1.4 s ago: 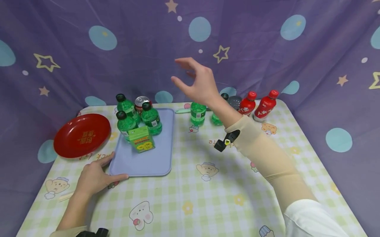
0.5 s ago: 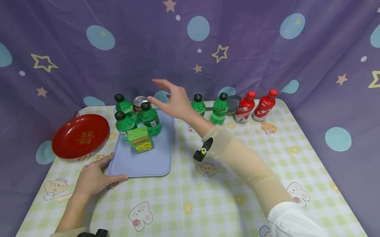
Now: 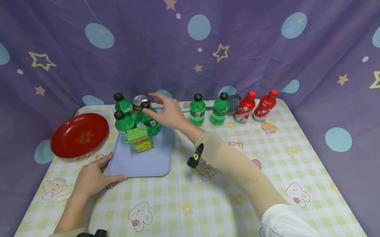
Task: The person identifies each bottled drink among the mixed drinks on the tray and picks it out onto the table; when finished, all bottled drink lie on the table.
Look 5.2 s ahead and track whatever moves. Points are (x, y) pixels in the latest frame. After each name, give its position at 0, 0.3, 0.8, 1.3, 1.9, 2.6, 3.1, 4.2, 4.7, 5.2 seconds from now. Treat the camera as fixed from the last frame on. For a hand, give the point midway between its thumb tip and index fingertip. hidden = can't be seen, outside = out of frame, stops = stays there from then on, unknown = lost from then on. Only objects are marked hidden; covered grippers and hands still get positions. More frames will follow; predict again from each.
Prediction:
green soda bottle with black cap: (150, 120) (150, 119) (150, 119) (151, 119) (156, 116) (167, 118) (184, 122) (201, 127) stops
right hand: (142, 102) (140, 108) (141, 111) (142, 111) (148, 107) (160, 111) (177, 115) (193, 122) stops

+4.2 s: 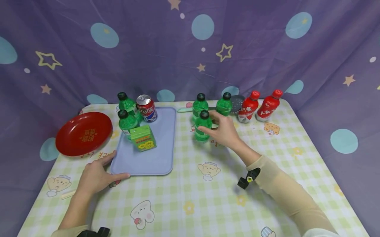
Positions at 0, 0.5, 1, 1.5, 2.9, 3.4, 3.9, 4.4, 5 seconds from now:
right hand: (196, 121) (196, 122) (196, 122) (197, 116) (129, 105) (123, 109) (119, 113) (119, 116) (120, 119)

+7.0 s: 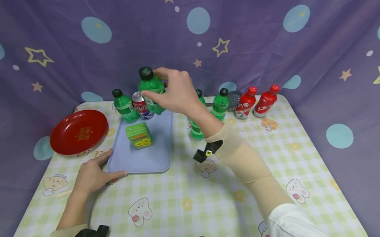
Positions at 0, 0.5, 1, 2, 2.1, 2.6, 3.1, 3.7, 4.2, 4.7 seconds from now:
green soda bottle with black cap: (152, 91) (186, 81) (216, 83) (230, 113) (231, 116) (226, 122) stops
right hand: (142, 84) (177, 75) (208, 76) (226, 108) (227, 110) (224, 115) (224, 115) (223, 117) (222, 117) (222, 108)

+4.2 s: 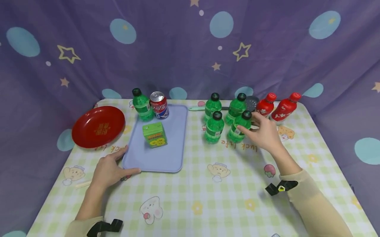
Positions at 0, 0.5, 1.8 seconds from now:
right hand: (238, 122) (238, 113) (153, 56)

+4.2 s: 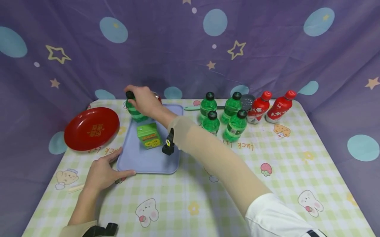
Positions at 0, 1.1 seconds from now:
green soda bottle with black cap: (137, 107) (150, 82)
right hand: (121, 95) (132, 60)

